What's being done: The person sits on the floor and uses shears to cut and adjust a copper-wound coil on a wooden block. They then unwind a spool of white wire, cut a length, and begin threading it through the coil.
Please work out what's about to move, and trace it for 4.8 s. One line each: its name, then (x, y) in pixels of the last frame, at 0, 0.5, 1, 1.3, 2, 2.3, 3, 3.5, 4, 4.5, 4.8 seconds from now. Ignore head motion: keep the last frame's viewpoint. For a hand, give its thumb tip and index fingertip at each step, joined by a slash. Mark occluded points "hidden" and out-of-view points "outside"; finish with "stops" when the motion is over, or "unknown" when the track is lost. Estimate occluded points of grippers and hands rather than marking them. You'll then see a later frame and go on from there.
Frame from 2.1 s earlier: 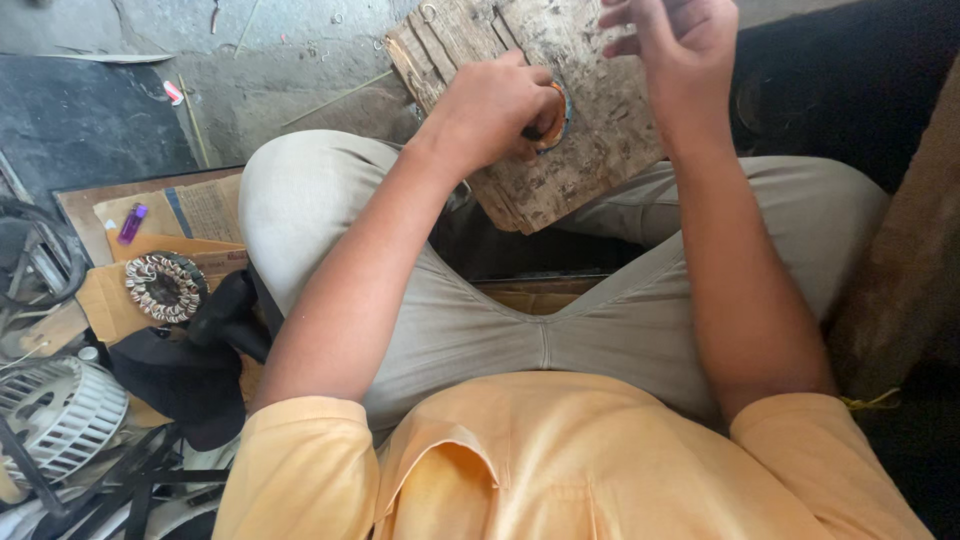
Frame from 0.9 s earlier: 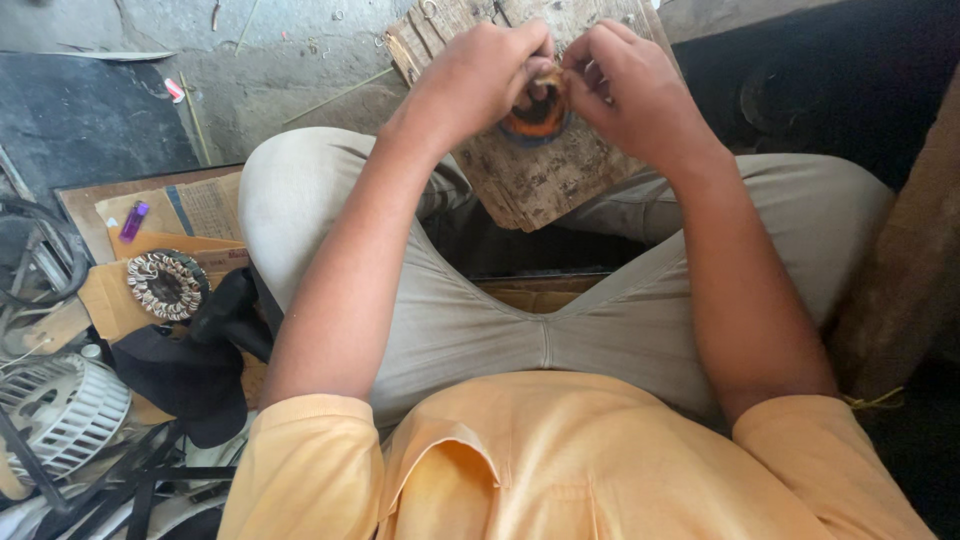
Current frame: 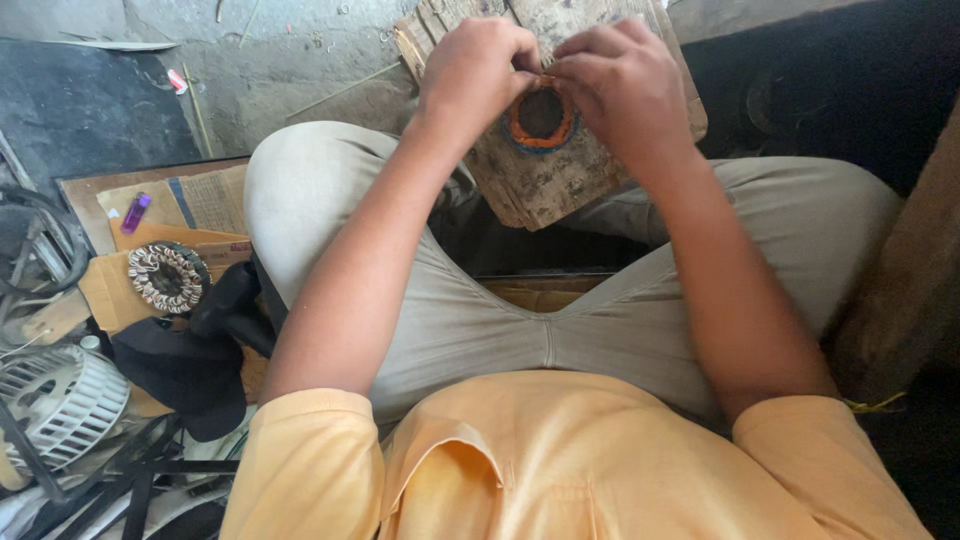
copper-wound ring coil: (542, 114) (543, 114) (543, 115) (537, 123) (540, 102) (591, 66) (534, 112) (533, 111) (557, 95) (547, 94) (547, 94)
large metal shears: hidden hidden hidden hidden hidden hidden hidden hidden (250, 306) (250, 306) (262, 255)
left hand: (533, 77)/(528, 71) (537, 82)/(536, 73) (541, 81)/(550, 86) (537, 83)/(545, 82) (519, 18)/(516, 30) (529, 34)/(530, 36) (537, 71)/(536, 54) (533, 79)/(532, 69) (557, 55)/(552, 43) outside (261, 192)/(266, 187)
right hand: (569, 81)/(563, 66) (587, 103)/(590, 90) (580, 124)/(588, 117) (550, 164)/(568, 148) (548, 111)/(549, 69) (600, 72)/(617, 19) (544, 119)/(558, 67) (555, 80)/(553, 72) (582, 61)/(575, 60) (626, 82)/(621, 78) (607, 117)/(606, 103)

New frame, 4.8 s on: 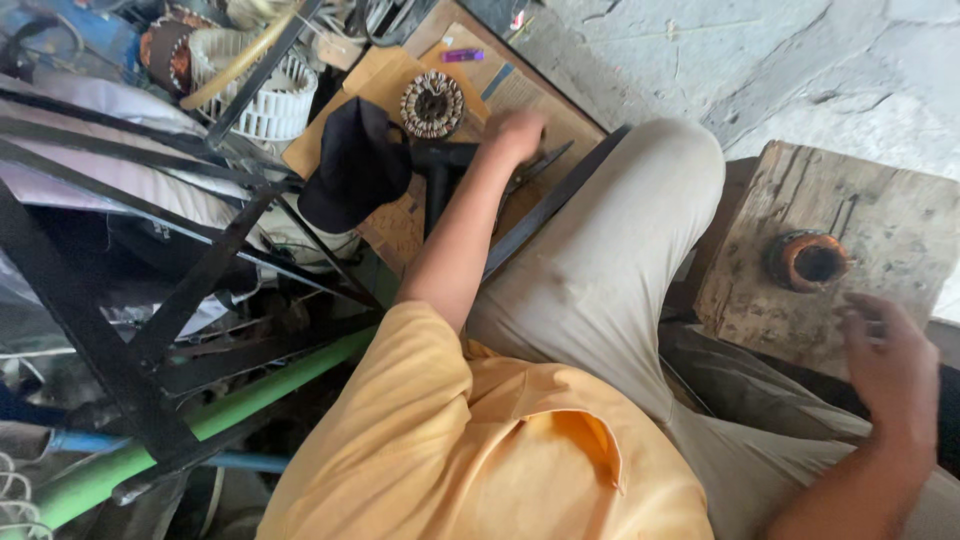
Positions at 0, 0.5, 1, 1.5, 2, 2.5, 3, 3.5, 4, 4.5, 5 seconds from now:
copper-wound ring coil: (809, 261) (809, 261) (809, 261) (809, 261) (809, 261) (807, 263) (799, 266) (806, 279) (807, 278) (805, 277) (813, 281)
large metal shears: (533, 168) (544, 141) outside outside outside outside (875, 371) (837, 387) (828, 387) (820, 387) (820, 371)
left hand: (535, 127)/(536, 127) (555, 140)/(547, 129) outside outside outside (875, 265)/(878, 262) (873, 262)/(872, 259) (839, 294)/(874, 265) (800, 298)/(885, 268) (798, 301)/(882, 267) (808, 303)/(891, 275)
right hand: (854, 315)/(856, 306) (812, 310)/(823, 296) (875, 322)/(865, 301) (869, 361)/(847, 325) outside/(885, 363) outside/(884, 407) (916, 438)/(825, 436) (912, 476)/(813, 461) (911, 478)/(814, 464) (905, 478)/(811, 465) (864, 438)/(784, 436)

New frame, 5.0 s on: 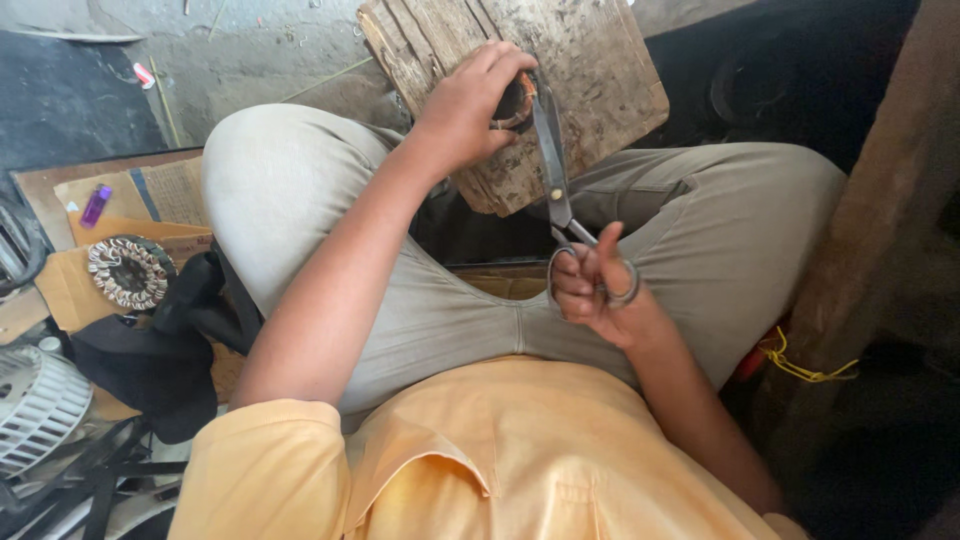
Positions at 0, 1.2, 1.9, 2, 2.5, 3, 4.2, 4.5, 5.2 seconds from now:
copper-wound ring coil: (516, 100) (525, 106) (519, 119) (511, 113) (520, 112) (508, 69) stops
large metal shears: (558, 195) (574, 171) (576, 177) (569, 176) (570, 177) (547, 189) (530, 182) (536, 174) (516, 181)
left hand: (513, 139)/(528, 65) (509, 141)/(534, 63) (535, 98)/(515, 91) (518, 77)/(501, 78) (508, 133)/(540, 80) (520, 117)/(511, 37) (515, 116)/(510, 40) (517, 123)/(508, 39) (515, 115)/(501, 43)
right hand: (619, 227)/(575, 275) (592, 223)/(579, 259) (619, 214)/(572, 253) (614, 217)/(571, 255) (627, 222)/(565, 259) (619, 223)/(556, 271) (543, 238)/(527, 265) (533, 238)/(532, 264) (551, 227)/(525, 268)

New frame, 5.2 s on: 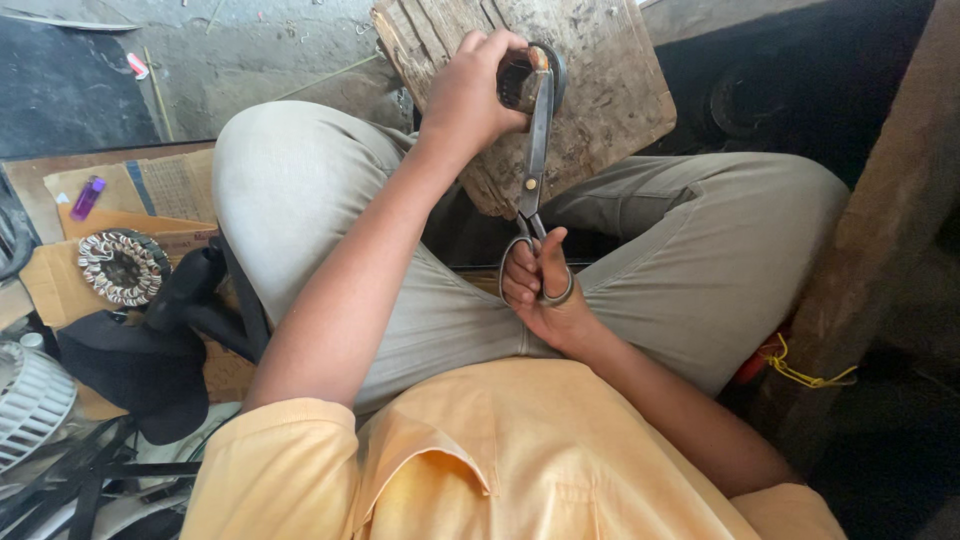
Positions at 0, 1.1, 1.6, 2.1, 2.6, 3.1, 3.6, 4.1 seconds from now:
copper-wound ring coil: (530, 79) (533, 87) (535, 80) (536, 86) (529, 86) (535, 86) (523, 50) (524, 53)
large metal shears: (531, 185) (614, 165) (593, 168) (591, 167) (573, 167) (565, 172) (539, 187) (550, 182)
left hand: (530, 119)/(521, 48) (526, 128)/(537, 44) (551, 101)/(537, 97) (532, 83)/(530, 80) (512, 5)/outside (507, 103)/(553, 52) (524, 95)/(520, 9) (524, 99)/(522, 15)
right hand: (564, 231)/(535, 271) (632, 221)/(572, 237) (595, 201)/(562, 236) (593, 203)/(561, 238) (585, 218)/(551, 250) (602, 223)/(548, 251) (600, 232)/(539, 271) (621, 220)/(563, 267)

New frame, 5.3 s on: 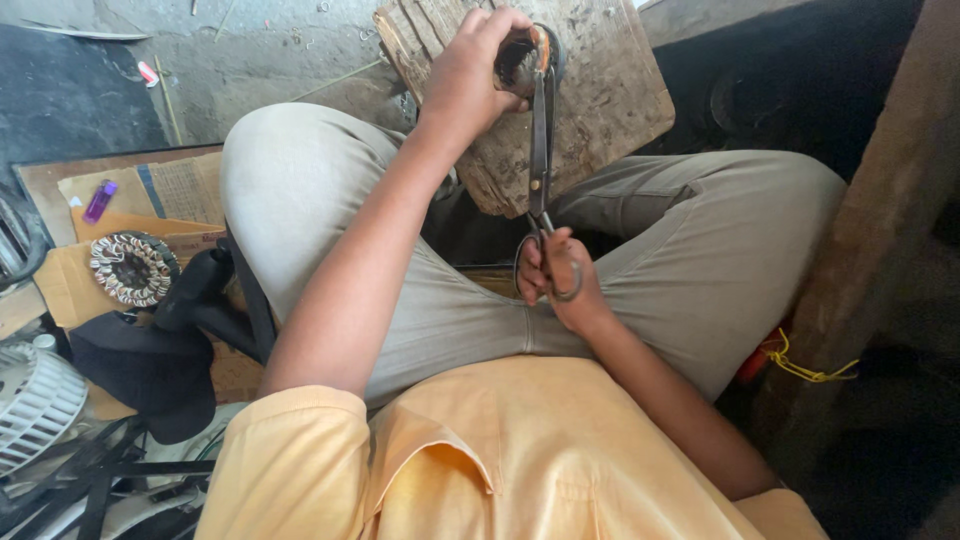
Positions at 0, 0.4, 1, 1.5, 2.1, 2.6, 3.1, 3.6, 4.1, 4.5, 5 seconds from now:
copper-wound ring coil: (526, 62) (531, 65) (537, 76) (545, 77) stops
large metal shears: (538, 185) (540, 185) (553, 175) (566, 198) (580, 190) (577, 188) (574, 186) (580, 184) (599, 167) (515, 116) (195, 219)
left hand: (526, 104)/(525, 33) (529, 108)/(526, 35) (532, 109)/(543, 41) (547, 111)/(543, 44) (552, 80)/(540, 54) (544, 77)/(537, 56) (564, 90)/(537, 59) (523, 73)/(508, 51) (577, 92)/(545, 90) (519, 57)/(535, 72) (200, 195)/(196, 207)
right hand: (563, 233)/(538, 267) (529, 237)/(536, 272) (557, 224)/(545, 259) (609, 234)/(522, 260) (602, 247)/(527, 252) (598, 244)/(528, 252) (598, 243)/(527, 251) (601, 239)/(531, 249) (566, 214)/(562, 234) (550, 215)/(547, 172) (575, 103)/(580, 87)

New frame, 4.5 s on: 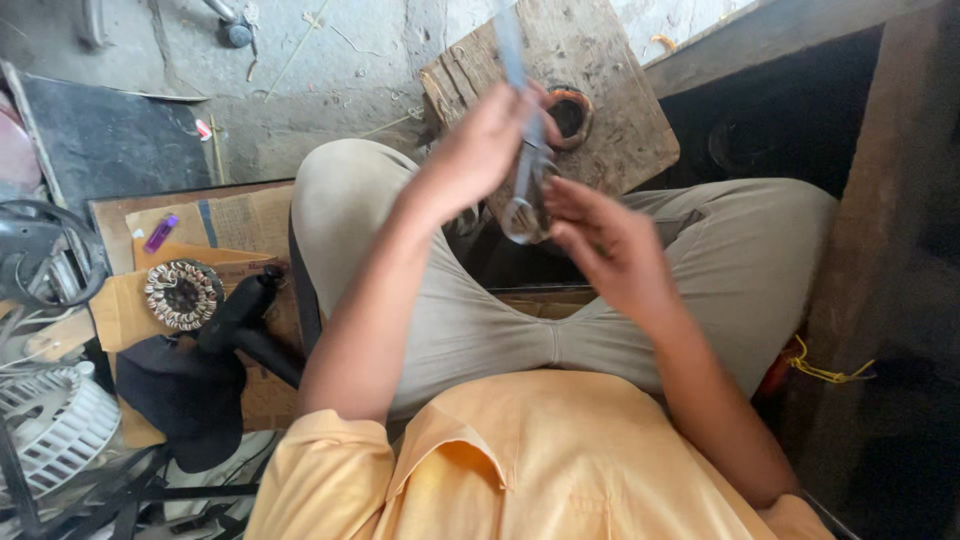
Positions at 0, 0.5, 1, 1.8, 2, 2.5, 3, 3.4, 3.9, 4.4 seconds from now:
large metal shears: (528, 143) (235, 245) hidden hidden hidden hidden hidden hidden hidden hidden
left hand: (531, 94)/(544, 107) (242, 223)/(237, 234) (294, 253)/(297, 249) (524, 134)/(528, 130) (558, 142)/(548, 125) (559, 147)/(555, 128) (557, 146)/(549, 122) (537, 138)/(541, 135) (524, 120)/(532, 117) (547, 130)/(547, 133)
right hand: (561, 225)/(557, 189) (579, 136)/(582, 123) (590, 128)/(597, 115) (570, 131)/(571, 121) (569, 129)/(575, 118) (577, 129)/(581, 120) (571, 130)/(583, 122) (575, 136)/(575, 122) (558, 138)/(543, 122) (565, 147)/(561, 135)

